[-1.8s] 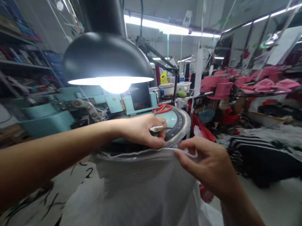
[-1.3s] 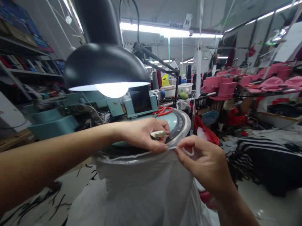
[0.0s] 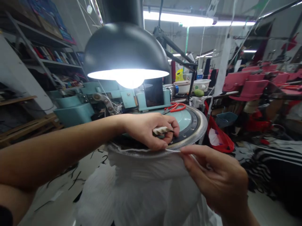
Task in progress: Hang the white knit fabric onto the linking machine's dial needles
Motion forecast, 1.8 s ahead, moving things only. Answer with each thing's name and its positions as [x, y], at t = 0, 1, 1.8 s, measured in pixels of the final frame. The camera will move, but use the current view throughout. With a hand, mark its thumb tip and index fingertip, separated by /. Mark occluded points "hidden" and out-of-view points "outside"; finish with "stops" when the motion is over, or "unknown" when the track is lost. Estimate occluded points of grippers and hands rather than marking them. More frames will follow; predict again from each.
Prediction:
white knit fabric: [153, 188] [165, 171] [152, 215]
white-handled pronged transfer tool: [161, 131] [185, 124] outside
left hand: [165, 151]/[161, 149] [191, 137]/[186, 132] outside
right hand: [186, 155]/[183, 156] [202, 136]/[202, 137] outside

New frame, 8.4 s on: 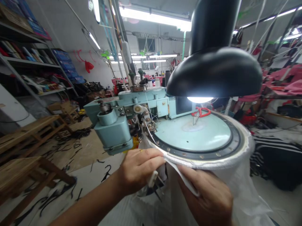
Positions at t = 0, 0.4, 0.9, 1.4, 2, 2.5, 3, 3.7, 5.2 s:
white knit fabric: [179, 195] [179, 196] [178, 215] outside outside outside outside outside outside
white-handled pronged transfer tool: [153, 180] [158, 180] [160, 174] [161, 177] [161, 169] [162, 173] [169, 170] [172, 155] [170, 160]
left hand: [160, 165]/[167, 161] [162, 167]/[168, 158] [161, 163]/[168, 158] [160, 164]/[167, 159] [162, 163]/[168, 163] [163, 164]/[170, 160] [169, 165]/[175, 162] [167, 154]/[171, 160] [171, 157]/[176, 156]
right hand: [182, 173]/[178, 167] [192, 176]/[187, 174] [197, 183]/[192, 179] [200, 184]/[195, 184] [189, 195]/[183, 188] [203, 182]/[199, 181] [197, 188]/[191, 183] [206, 177]/[201, 177] [203, 183]/[199, 182]

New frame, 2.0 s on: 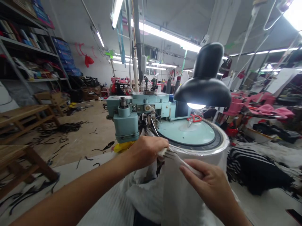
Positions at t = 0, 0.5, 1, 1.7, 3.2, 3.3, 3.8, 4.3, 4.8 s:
white knit fabric: [177, 191] [181, 194] [183, 196] [186, 193] [187, 194] [187, 191] [186, 190] [187, 189] [183, 192]
white-handled pronged transfer tool: [164, 153] [164, 155] [170, 154] [172, 145] [171, 147] [165, 157] [173, 160] [174, 159] [174, 144]
left hand: [165, 148]/[169, 149] [166, 149]/[171, 147] [170, 150]/[174, 149] [168, 143]/[171, 149] [172, 145]/[175, 145] [171, 149]/[175, 145] [173, 149]/[178, 148] [173, 151]/[179, 148] [172, 144]/[175, 148]
right hand: [183, 169]/[178, 167] [194, 161]/[190, 163] [189, 166]/[185, 165] [196, 159]/[192, 162] [193, 163]/[190, 164] [190, 164]/[187, 161] [195, 158]/[191, 160] stops

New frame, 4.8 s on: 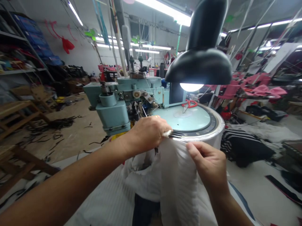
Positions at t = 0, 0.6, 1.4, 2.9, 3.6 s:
white knit fabric: [177, 179] [182, 178] [187, 184] [188, 175] [194, 172]
white-handled pronged transfer tool: [168, 133] [156, 150] [162, 146] [172, 144] [178, 142]
left hand: [164, 133]/[168, 136] [165, 145]/[163, 156] [168, 142]/[171, 152] [180, 141]/[179, 154] [187, 141]/[187, 156]
right hand: [188, 145]/[185, 147] [187, 144]/[185, 147] [191, 153]/[185, 156] [202, 158]/[205, 162] [206, 151]/[206, 156]

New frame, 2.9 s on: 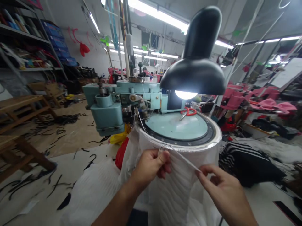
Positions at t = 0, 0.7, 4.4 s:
white knit fabric: [175, 188] [181, 187] [175, 199]
white-handled pronged transfer tool: [162, 151] [169, 151] [119, 221]
left hand: [169, 150]/[169, 164] [177, 151]/[177, 167] [133, 205]/outside
right hand: [193, 172]/[196, 177] [197, 165]/[198, 171] [199, 180]/[197, 167]

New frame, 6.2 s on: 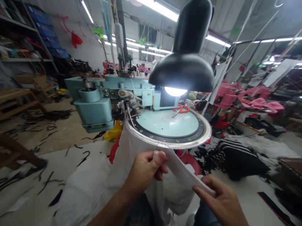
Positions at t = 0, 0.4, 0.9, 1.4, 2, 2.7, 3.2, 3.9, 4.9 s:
white knit fabric: [168, 185] [165, 186] [172, 179] [183, 183] [190, 175] [188, 169] [196, 165] [202, 163] [204, 157]
white-handled pronged transfer tool: [157, 154] [157, 157] [167, 149] [173, 160] [181, 133] [190, 131] [193, 129] [197, 127] [200, 126]
left hand: [166, 153]/[167, 164] [165, 154]/[169, 166] [176, 151]/[175, 165] [181, 155]/[181, 167] [193, 150]/[182, 145] [193, 142]/[189, 141] [200, 142]/[194, 139] [205, 139]/[198, 138] [209, 135]/[201, 135]
right hand: [198, 187]/[202, 192] [178, 163]/[174, 157] [197, 160]/[198, 160] [190, 155]/[186, 152] [214, 166]/[204, 164] [204, 147]/[206, 144] [217, 151]/[212, 152] [211, 140]/[213, 141] [212, 135]/[211, 135]

